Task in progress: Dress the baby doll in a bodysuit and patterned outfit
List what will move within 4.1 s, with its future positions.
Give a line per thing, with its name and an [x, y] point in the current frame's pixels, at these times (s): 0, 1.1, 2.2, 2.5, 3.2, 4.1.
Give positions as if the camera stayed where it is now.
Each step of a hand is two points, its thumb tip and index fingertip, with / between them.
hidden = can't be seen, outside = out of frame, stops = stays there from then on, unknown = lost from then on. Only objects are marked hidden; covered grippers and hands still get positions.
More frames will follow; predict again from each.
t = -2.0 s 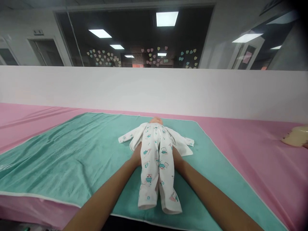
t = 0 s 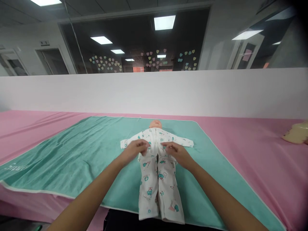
left hand: [148, 146]/[150, 149] [155, 128]/[155, 132] [156, 127]/[155, 129] [157, 129]/[153, 131] [156, 131]/[155, 128] [155, 130]/[154, 128]
right hand: [167, 149]/[166, 153] [157, 129]/[159, 132] [157, 127]/[158, 131] [156, 131]/[156, 131] [155, 131]/[157, 129] [155, 131]/[156, 128]

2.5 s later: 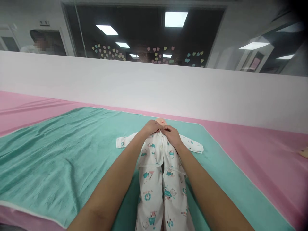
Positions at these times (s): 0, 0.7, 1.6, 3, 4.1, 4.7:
left hand: [164, 128]/[158, 130] [162, 131]/[160, 127] [160, 129]/[159, 126] [160, 139]/[159, 139] [162, 136]/[162, 137] [162, 137]/[162, 139]
right hand: [162, 130]/[161, 131] [160, 130]/[163, 128] [161, 130]/[162, 127] [163, 139]/[163, 140] [164, 139]/[164, 138] [166, 140]/[164, 139]

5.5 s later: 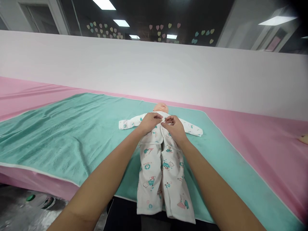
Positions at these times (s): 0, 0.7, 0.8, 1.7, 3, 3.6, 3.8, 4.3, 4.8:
left hand: [161, 120]/[164, 120] [159, 120]/[161, 119] [160, 122]/[162, 121] [166, 127]/[165, 129] [165, 127]/[166, 128] [165, 127]/[164, 128] [165, 128]/[165, 128] [165, 129]/[164, 130] [163, 127]/[164, 125]
right hand: [163, 123]/[166, 119] [159, 128]/[164, 123] [158, 133]/[164, 128] [169, 128]/[169, 130] [166, 131]/[167, 133] [167, 131]/[168, 130] [165, 131]/[168, 129] stops

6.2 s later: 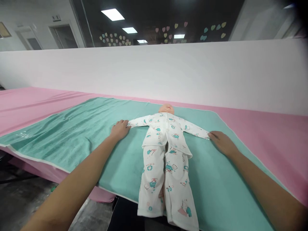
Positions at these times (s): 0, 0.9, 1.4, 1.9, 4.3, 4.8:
white patterned baby pants: [166, 179] [166, 179] [166, 179] [165, 170] [163, 173] [163, 173]
left hand: [130, 126]/[129, 122] [124, 124]/[127, 118] [161, 142]/[159, 144] [162, 213]/[171, 194] unknown
right hand: [209, 133]/[208, 135] [212, 132]/[214, 130] [172, 154]/[175, 152] [170, 220]/[165, 205] unknown

